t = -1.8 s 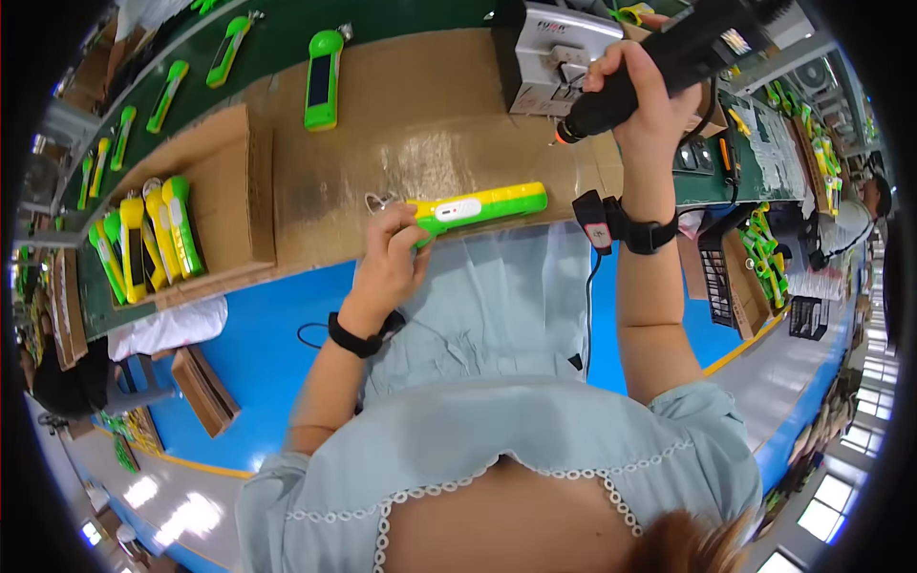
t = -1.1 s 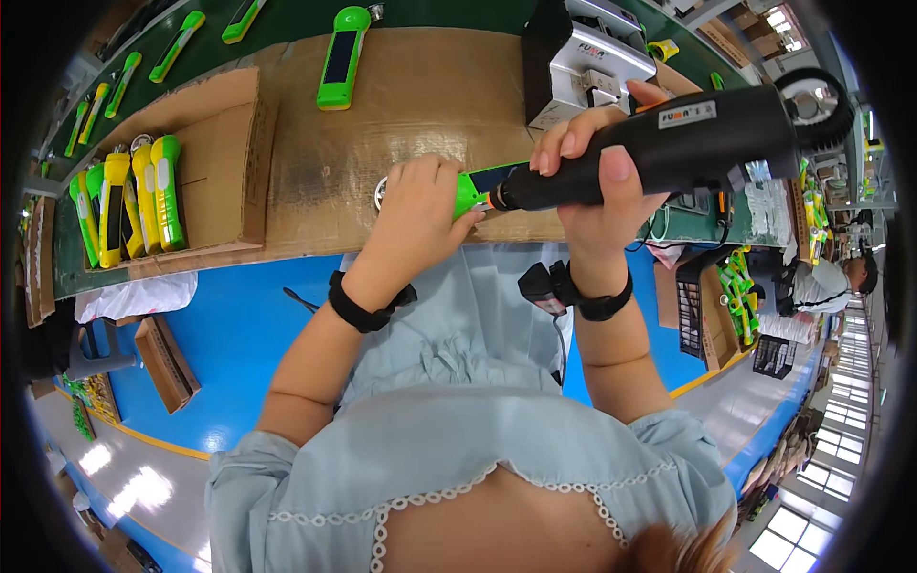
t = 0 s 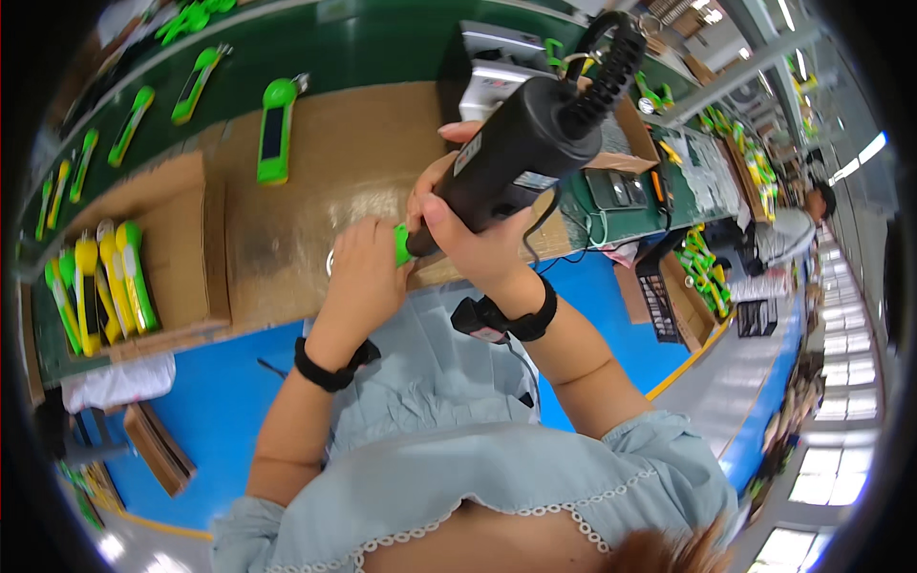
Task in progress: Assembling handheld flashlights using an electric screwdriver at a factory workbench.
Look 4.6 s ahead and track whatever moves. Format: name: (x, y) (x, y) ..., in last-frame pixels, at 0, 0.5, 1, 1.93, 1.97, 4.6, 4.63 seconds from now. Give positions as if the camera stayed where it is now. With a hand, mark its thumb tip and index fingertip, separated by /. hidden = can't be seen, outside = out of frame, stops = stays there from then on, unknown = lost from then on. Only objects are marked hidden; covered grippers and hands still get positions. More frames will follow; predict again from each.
black electric screwdriver: (502, 160) (594, 69) (612, 149) (536, 137) (532, 137) (475, 119) (473, 114)
green and yellow flashlight: (404, 244) (450, 228) (433, 238) (410, 248) (411, 247) (402, 236) (402, 233)
left hand: (411, 270)/(403, 228) (396, 268)/(390, 221) (392, 273)/(390, 225) (412, 280)/(405, 236) (413, 280)/(407, 238) (415, 256)/(395, 223) (414, 256)/(394, 222)
right hand: (417, 201)/(452, 129) (584, 41)/(609, 40) (556, 148)/(584, 90) (473, 139)/(493, 97) (472, 139)/(493, 98) (416, 129)/(435, 101) (413, 128)/(430, 100)

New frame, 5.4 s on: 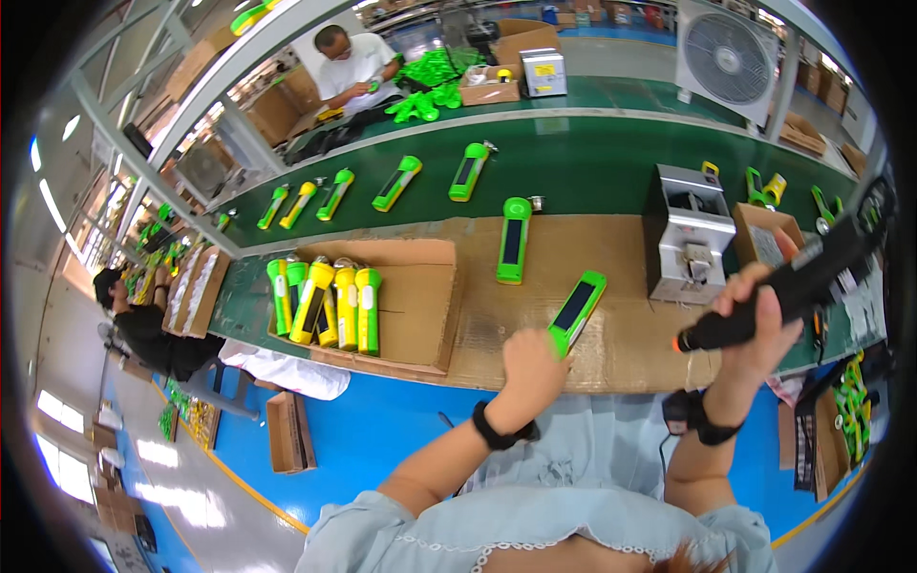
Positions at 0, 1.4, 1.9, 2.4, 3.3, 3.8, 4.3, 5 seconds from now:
black electric screwdriver: (781, 294) (747, 200) (738, 197) (753, 291) (780, 284) (748, 204) (742, 258) (700, 248)
green and yellow flashlight: (572, 318) (655, 181) stops
green and yellow flashlight: (513, 241) (631, 337) (630, 334) (630, 331) (627, 331) stops
left hand: (575, 352)/(556, 339) (608, 355)/(602, 324) stops
right hand: (757, 287)/(770, 229) (722, 194)/(737, 179) (717, 191)/(730, 175) (705, 295)/(729, 258) (736, 271)/(765, 237) (718, 195)/(740, 189) (704, 257)/(725, 228) (660, 260)/(680, 243)

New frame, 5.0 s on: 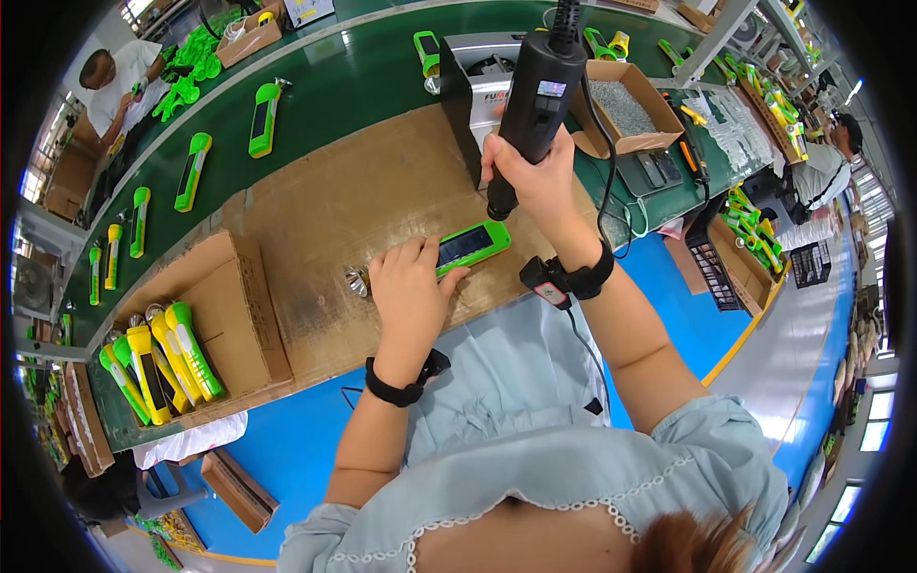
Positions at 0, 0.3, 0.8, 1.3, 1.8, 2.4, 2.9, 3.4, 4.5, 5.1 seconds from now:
black electric screwdriver: (533, 115) (638, 91) (577, 41) (593, 157) (534, 173) (620, 114) (578, 39) (578, 96) (561, 121) (483, 131)
green and yellow flashlight: (458, 251) (460, 251) (455, 266) (483, 263) (469, 269) (495, 254) (499, 254) (498, 254) (492, 261) (482, 259)
left hand: (461, 271)/(436, 238) (458, 270)/(434, 236) (431, 287)/(416, 252) (477, 271)/(462, 239) (476, 272)/(462, 236) (465, 278)/(446, 240) stops
right hand: (480, 143)/(503, 116) (584, 85)/(604, 52) (538, 43)/(562, 38) (523, 178)/(554, 114) (461, 217)/(516, 162) (543, 120)/(600, 88) (543, 34)/(587, 28) (519, 101)/(562, 81) (501, 137)/(532, 101) (428, 172)/(472, 135)

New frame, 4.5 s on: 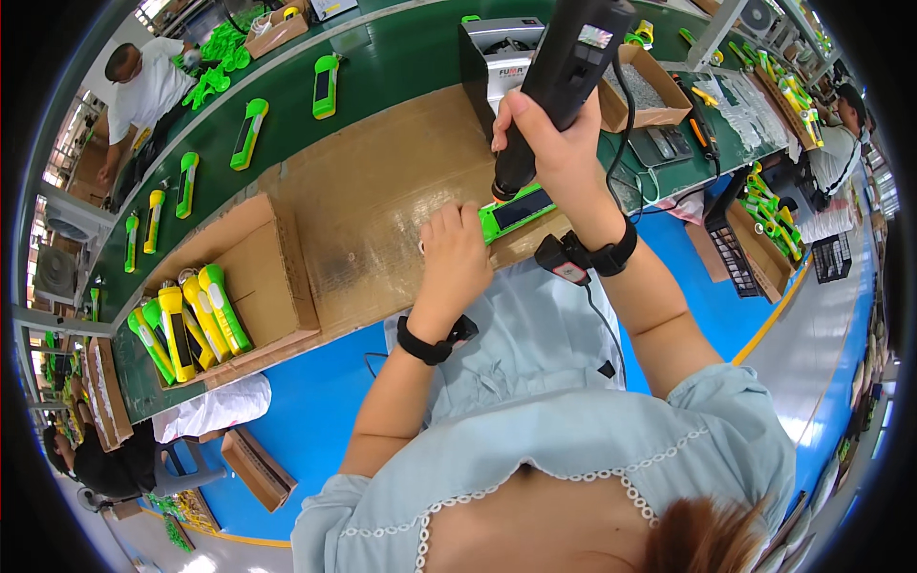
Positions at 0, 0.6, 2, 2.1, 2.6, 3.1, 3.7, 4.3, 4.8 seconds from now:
black electric screwdriver: (559, 83) (496, 99) (649, 132) (650, 132) (632, 43) (571, 21) (623, 62) (585, 118) (591, 122)
green and yellow flashlight: (509, 215) (500, 214) (439, 63) stops
green and yellow flashlight: (325, 86) (325, 86) (325, 86) (325, 86) (394, 55) (586, 33) (581, 142) (561, 270) (499, 282)
green and yellow flashlight: (249, 133) (249, 133) (249, 133) (252, 75) (331, 123) (336, 214) stops
left hand: (483, 246)/(474, 207) (481, 243)/(470, 205) (329, 111)/(295, 108) (306, 119)/(273, 122) (364, 137)/(336, 149) (422, 159)/(397, 144) (410, 136)/(401, 125) (468, 240)/(463, 204) (503, 233)/(472, 215)
right hand: (508, 97)/(534, 69) (450, 133)/(487, 103) (604, 134)/(635, 104) (608, 129)/(638, 101) (596, 41)/(615, 34) (536, 29)/(561, 13) (577, 74)/(600, 51) (539, 131)/(557, 97) (539, 139)/(566, 112)

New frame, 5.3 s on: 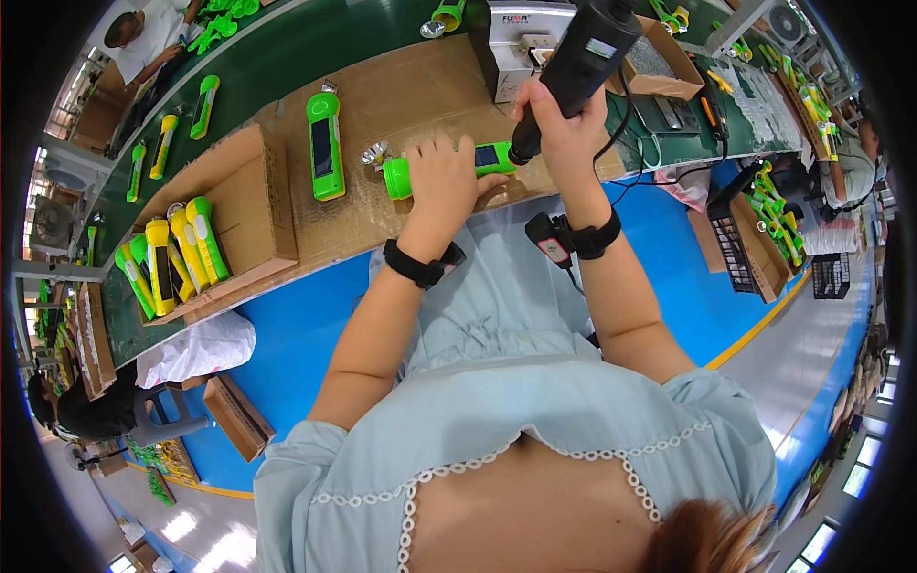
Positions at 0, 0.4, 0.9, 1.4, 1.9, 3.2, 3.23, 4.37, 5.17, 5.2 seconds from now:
black electric screwdriver: (576, 72) (559, 69) outside (598, 29) (586, 45) (599, 62) (599, 62) (536, 42) (584, 39) (580, 38)
green and yellow flashlight: (449, 168) (449, 164) (451, 151) (445, 148) (442, 154) (434, 168) (433, 168) (434, 145) (473, 140) (472, 140)
left hand: (501, 179)/(463, 156) (499, 177)/(465, 154) (512, 176)/(504, 146) (511, 177)/(504, 145) (511, 179)/(505, 147) (512, 196)/(515, 171) (512, 196)/(515, 171) (506, 177)/(497, 147) (504, 172)/(497, 139) (503, 171)/(497, 137)
right hand: (521, 85)/(550, 69) (516, 85)/(541, 58) outside (571, 7)/outside (530, 47)/(568, 29) (612, 98)/(546, 34) (613, 99)/(546, 35) (491, 68)/(512, 24) (607, 20)/outside (604, 21)/outside

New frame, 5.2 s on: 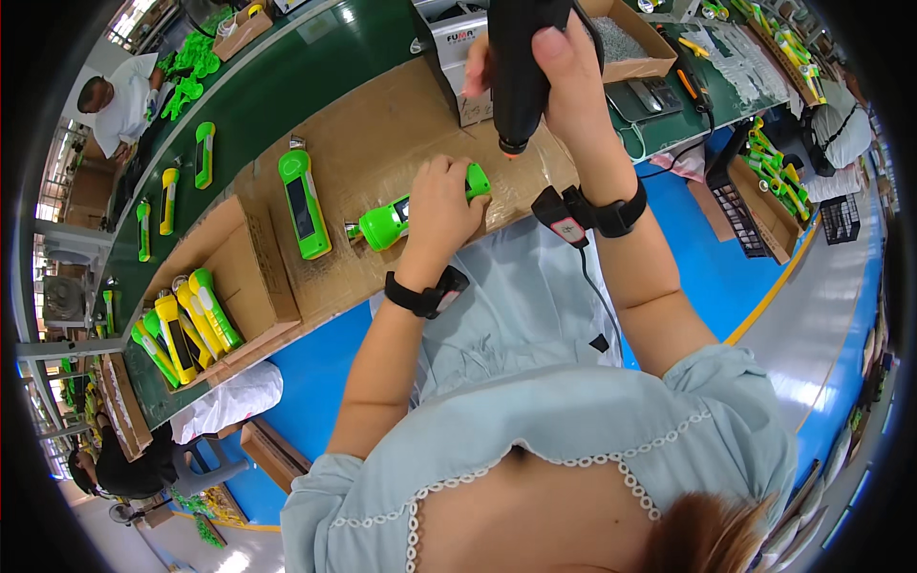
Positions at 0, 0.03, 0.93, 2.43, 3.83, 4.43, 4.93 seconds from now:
black electric screwdriver: (523, 57) (519, 56) (508, 4) (444, 79) (417, 67) outside (502, 56)
green and yellow flashlight: (421, 206) (421, 206) (460, 193) (464, 204) (453, 188) (468, 188) (467, 188)
left hand: (483, 197)/(471, 164) (483, 196)/(470, 162) (448, 221)/(428, 174) (462, 228)/(437, 180) (458, 213)/(417, 147) (438, 221)/(428, 158) (439, 217)/(427, 156)
right hand: (541, 32)/(496, 1) (538, 33)/(497, 3) outside (467, 58)/(418, 90) (425, 83)/(413, 58) outside (551, 42)/(477, 30)

